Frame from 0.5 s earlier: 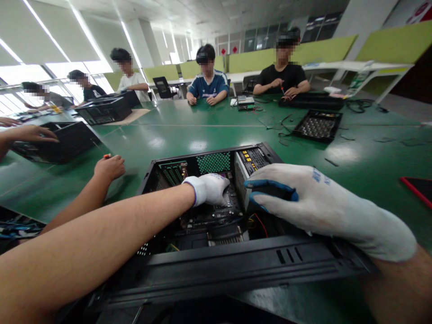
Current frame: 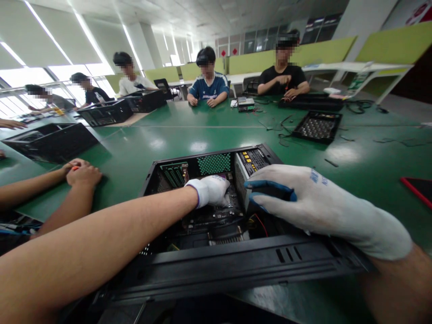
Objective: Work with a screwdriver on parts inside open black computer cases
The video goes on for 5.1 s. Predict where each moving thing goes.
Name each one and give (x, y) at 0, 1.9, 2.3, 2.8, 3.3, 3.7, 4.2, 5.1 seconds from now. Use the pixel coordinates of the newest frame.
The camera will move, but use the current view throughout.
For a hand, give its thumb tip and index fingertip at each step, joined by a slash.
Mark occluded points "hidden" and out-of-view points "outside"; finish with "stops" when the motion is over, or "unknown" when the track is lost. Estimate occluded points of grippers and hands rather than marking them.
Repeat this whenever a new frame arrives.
black computer case with dark motherboard: (217, 224) (137, 178) (109, 171) (55, 171) stops
left hand: (228, 206)/(225, 195) (184, 268)/(183, 257) (191, 234)/(193, 234) (204, 218)/(209, 217) (241, 199)/(236, 206) stops
right hand: (254, 203)/(247, 188) (174, 186)/(189, 153) (158, 184)/(177, 154) (228, 204)/(234, 185) (244, 195)/(249, 184) (244, 198)/(247, 185) stops

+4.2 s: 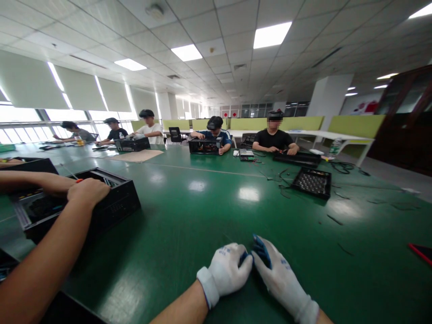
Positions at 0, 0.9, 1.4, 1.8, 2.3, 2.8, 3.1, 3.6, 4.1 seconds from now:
black computer case with blue motherboard: (205, 146) (205, 146) (205, 146) (205, 146) (205, 146) (205, 146) (205, 146) (197, 177) (197, 180)
right hand: (254, 252)/(255, 237) (255, 253)/(255, 238) (255, 252)/(255, 238) (254, 253)/(255, 238) (254, 253)/(255, 238) (255, 253)/(256, 238) (247, 229)/(247, 221) (211, 183)/(215, 182) (220, 184)/(221, 184)

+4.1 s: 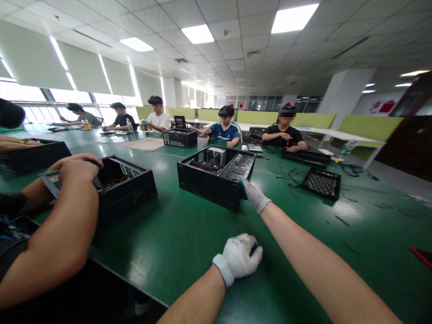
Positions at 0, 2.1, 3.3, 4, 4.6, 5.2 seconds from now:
black computer case with blue motherboard: (217, 175) (287, 295) (279, 287) stops
square black CPU cooler: hidden (250, 238) (257, 212) (258, 209) stops
left hand: (261, 248)/(255, 248) outside outside outside outside/(267, 310) (252, 247)/(251, 236)
right hand: (236, 180)/(236, 179) (323, 271)/(323, 257) (258, 220)/(263, 209) (270, 223)/(267, 214) (283, 216)/(281, 208) (311, 228)/(299, 215)

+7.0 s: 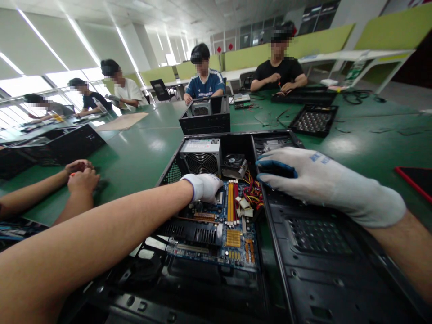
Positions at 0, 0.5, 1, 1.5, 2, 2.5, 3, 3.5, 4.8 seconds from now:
black computer case with blue motherboard: (238, 229) (238, 229) (238, 229) (238, 229) (218, 214) (123, 192) (80, 171) stops
black computer case with purple port: (205, 117) (205, 117) (205, 117) (205, 117) (205, 117) (205, 117) (205, 117) (203, 120) (209, 175)
left hand: (216, 204)/(219, 192) (216, 206)/(220, 192) (216, 206)/(218, 193) (221, 186)/(219, 181) (156, 287)/(168, 273) (121, 201)/(124, 205) (227, 211)/(221, 216) (230, 210)/(223, 211) (185, 213)/(186, 215)
right hand: (262, 180)/(257, 167) (262, 180)/(256, 169) (263, 181)/(256, 167) (322, 191)/(317, 162) (282, 187)/(273, 174) (155, 165)/(166, 157) (184, 155)/(195, 143) (208, 126)/(210, 119) (217, 219)/(227, 213)

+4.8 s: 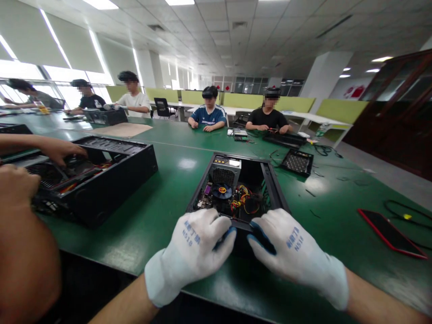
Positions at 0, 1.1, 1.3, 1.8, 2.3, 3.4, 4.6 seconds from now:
black computer case with purple port: (236, 198) (256, 237) stops
round CPU fan with blue blades: (222, 191) (222, 191) (222, 191) (222, 191) (222, 191) (226, 218) (234, 212)
left hand: (231, 230)/(227, 232) (254, 297)/(237, 303) (255, 298)/(236, 304) (252, 298)/(236, 304) (252, 295)/(237, 303) (251, 292)/(236, 303) (253, 297)/(237, 303)
right hand: (251, 238)/(256, 233) (249, 253)/(240, 236) (256, 244)/(249, 237) (265, 242)/(262, 237) (263, 257)/(257, 241) (237, 235)/(236, 220) (241, 224)/(241, 221)

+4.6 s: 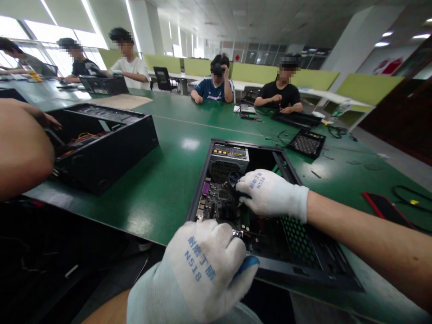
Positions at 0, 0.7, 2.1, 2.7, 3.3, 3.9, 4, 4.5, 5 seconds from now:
round CPU fan with blue blades: (237, 183) (254, 173) hidden hidden hidden hidden hidden hidden hidden
left hand: (250, 260)/(234, 264) (249, 256)/(232, 264) (239, 201)/(239, 194) (221, 204)/(230, 189) (222, 197)/(226, 190) (220, 199)/(227, 191) (220, 199)/(226, 191) (223, 198)/(227, 192) (221, 193)/(225, 187)
right hand: (241, 198)/(242, 196) (257, 182)/(259, 180) (266, 175)/(265, 174) (268, 178)/(265, 172) stops

